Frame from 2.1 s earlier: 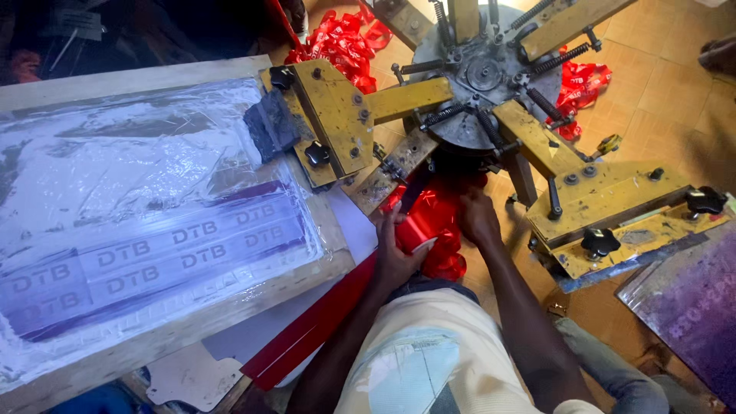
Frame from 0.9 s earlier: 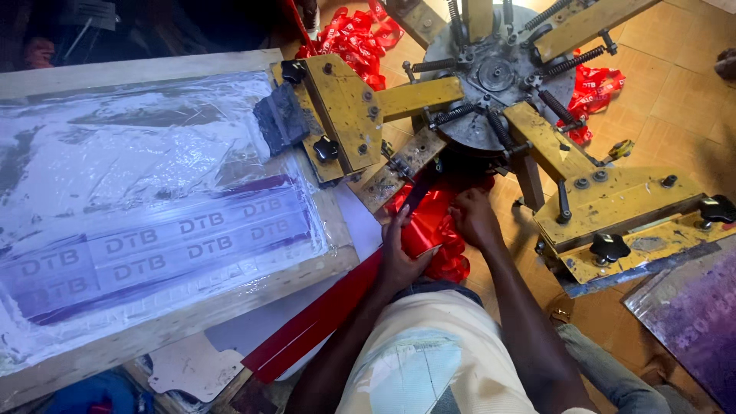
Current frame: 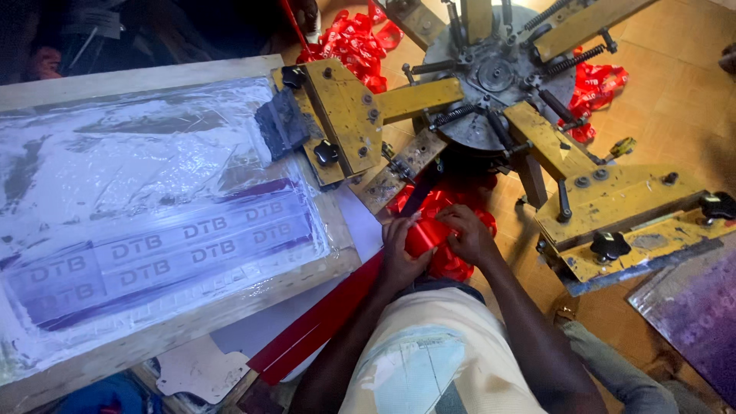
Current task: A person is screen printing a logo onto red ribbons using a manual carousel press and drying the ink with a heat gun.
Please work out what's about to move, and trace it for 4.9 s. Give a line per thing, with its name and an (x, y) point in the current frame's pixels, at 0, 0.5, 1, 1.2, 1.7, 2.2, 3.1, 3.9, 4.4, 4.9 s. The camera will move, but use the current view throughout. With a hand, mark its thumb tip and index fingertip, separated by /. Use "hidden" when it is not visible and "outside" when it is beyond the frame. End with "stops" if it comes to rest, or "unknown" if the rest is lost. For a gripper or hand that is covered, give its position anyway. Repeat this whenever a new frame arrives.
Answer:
left hand: (438, 248)/(419, 211) (431, 248)/(406, 211) (431, 251)/(409, 214) (432, 250)/(410, 212) (433, 254)/(412, 215) (431, 249)/(409, 211) (433, 255)/(413, 217) (432, 257)/(408, 218) (434, 254)/(408, 213) (429, 252)/(394, 212)
right hand: (451, 235)/(435, 222) (461, 220)/(452, 201) (444, 231)/(436, 205) (462, 212)/(456, 202) (452, 230)/(441, 207) (440, 224)/(441, 216) (454, 230)/(440, 199) (438, 240)/(428, 225) (446, 226)/(444, 207) (435, 229)/(435, 205)

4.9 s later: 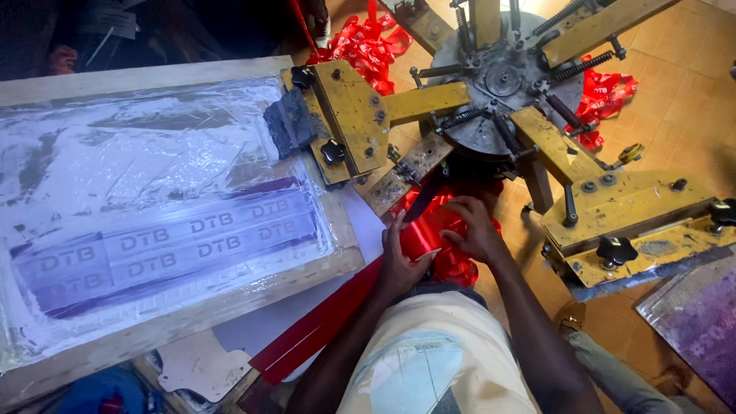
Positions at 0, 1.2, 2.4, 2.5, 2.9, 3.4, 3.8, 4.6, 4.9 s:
left hand: (435, 255)/(401, 214) (438, 253)/(414, 214) (433, 253)/(408, 215) (436, 254)/(411, 216) (440, 255)/(417, 215) (434, 251)/(409, 213) (431, 252)/(406, 214) stops
right hand: (442, 232)/(443, 209) (451, 237)/(439, 217) (459, 220)/(453, 210) (464, 231)/(453, 203) (458, 240)/(439, 209) (459, 222)/(448, 214) (472, 226)/(455, 210) (444, 231)/(435, 226) (440, 245)/(428, 221)

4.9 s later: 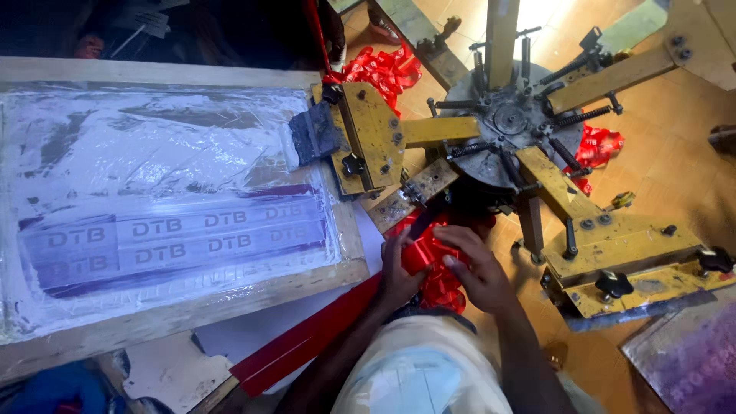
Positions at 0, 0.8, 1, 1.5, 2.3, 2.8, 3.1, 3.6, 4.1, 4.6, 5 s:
left hand: (430, 268)/(407, 227) (437, 262)/(411, 223) (439, 261)/(415, 224) (433, 263)/(409, 224) (433, 262)/(415, 223) (434, 265)/(417, 224) (434, 265)/(417, 228) (437, 271)/(423, 232) (431, 264)/(410, 227) (433, 268)/(419, 233) (433, 268)/(421, 233)

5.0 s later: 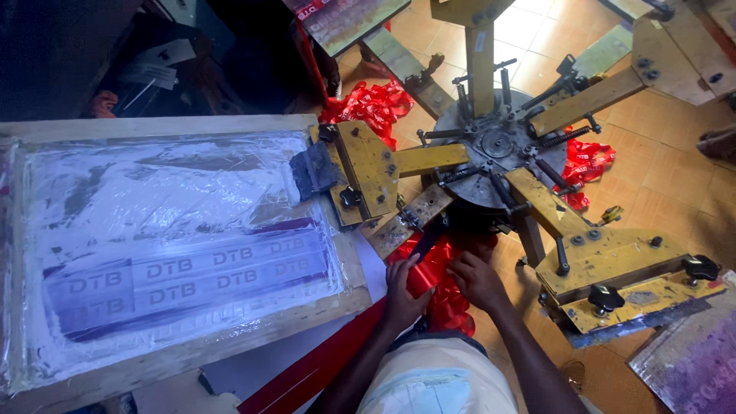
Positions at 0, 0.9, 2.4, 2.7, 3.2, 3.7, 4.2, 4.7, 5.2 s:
left hand: (435, 290)/(420, 256) (439, 288)/(422, 250) (434, 287)/(413, 249) (432, 286)/(410, 249) (438, 288)/(418, 251) (439, 283)/(418, 247) (442, 288)/(423, 251) (440, 286)/(419, 250) (433, 287)/(402, 251)
right hand: (451, 271)/(450, 264) (445, 280)/(438, 258) (460, 262)/(450, 245) (452, 266)/(446, 249) (452, 275)/(444, 255) (462, 263)/(461, 257) (458, 279)/(444, 256) (455, 275)/(446, 253) (444, 271)/(442, 260)

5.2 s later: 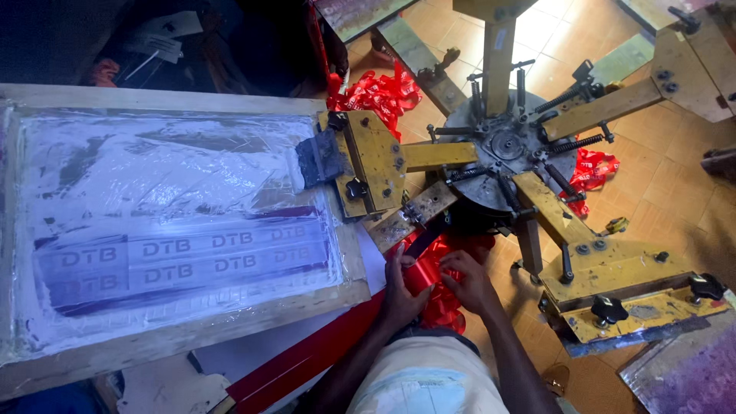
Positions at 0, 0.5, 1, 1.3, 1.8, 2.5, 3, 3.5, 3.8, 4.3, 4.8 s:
left hand: (431, 288)/(402, 249) (433, 288)/(407, 248) (436, 293)/(412, 252) (437, 291)/(412, 251) (439, 287)/(414, 249) (437, 291)/(414, 252) (436, 291)/(415, 251) (431, 290)/(411, 252) (435, 288)/(414, 252) (436, 282)/(417, 243) (438, 282)/(421, 242)
right hand: (442, 272)/(441, 260) (460, 269)/(455, 254) (457, 274)/(448, 261) (461, 283)/(451, 264) (454, 273)/(455, 258) (450, 278)/(445, 270) (451, 275)/(453, 258) (457, 272)/(454, 269) (449, 277)/(448, 273) (448, 277)/(448, 257) (458, 263)/(461, 258)

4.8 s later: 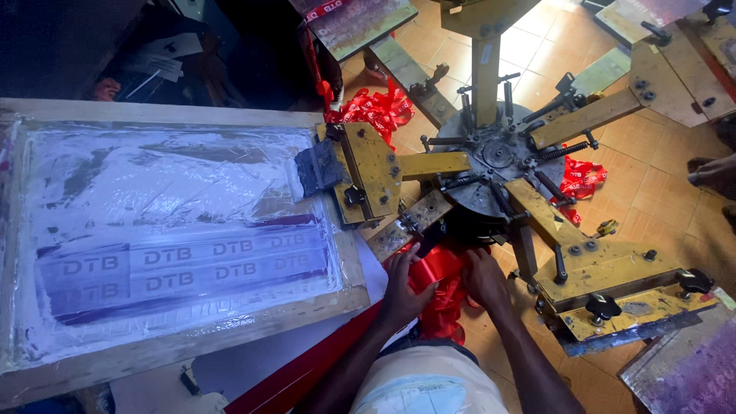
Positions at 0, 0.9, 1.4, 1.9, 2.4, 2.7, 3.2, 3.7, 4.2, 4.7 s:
red ribbon roll: (424, 273) (431, 265) (431, 273) (423, 274) (422, 277) (423, 282) (433, 284) stops
left hand: (437, 285)/(419, 246) (444, 275)/(426, 234) (444, 284)/(425, 244) (437, 287)/(417, 248) (436, 291)/(416, 253) (437, 294)/(417, 257) (445, 300)/(435, 265) (447, 305)/(437, 271) (444, 304)/(433, 272) (442, 304)/(431, 272)
right hand: (456, 268)/(459, 263) (456, 262)/(456, 254) (460, 270)/(457, 256) (456, 275)/(447, 253) (448, 280)/(439, 268) (445, 283)/(449, 263) (454, 282)/(445, 269) (459, 273)/(455, 260) (462, 277)/(460, 259) (459, 279)/(453, 268)

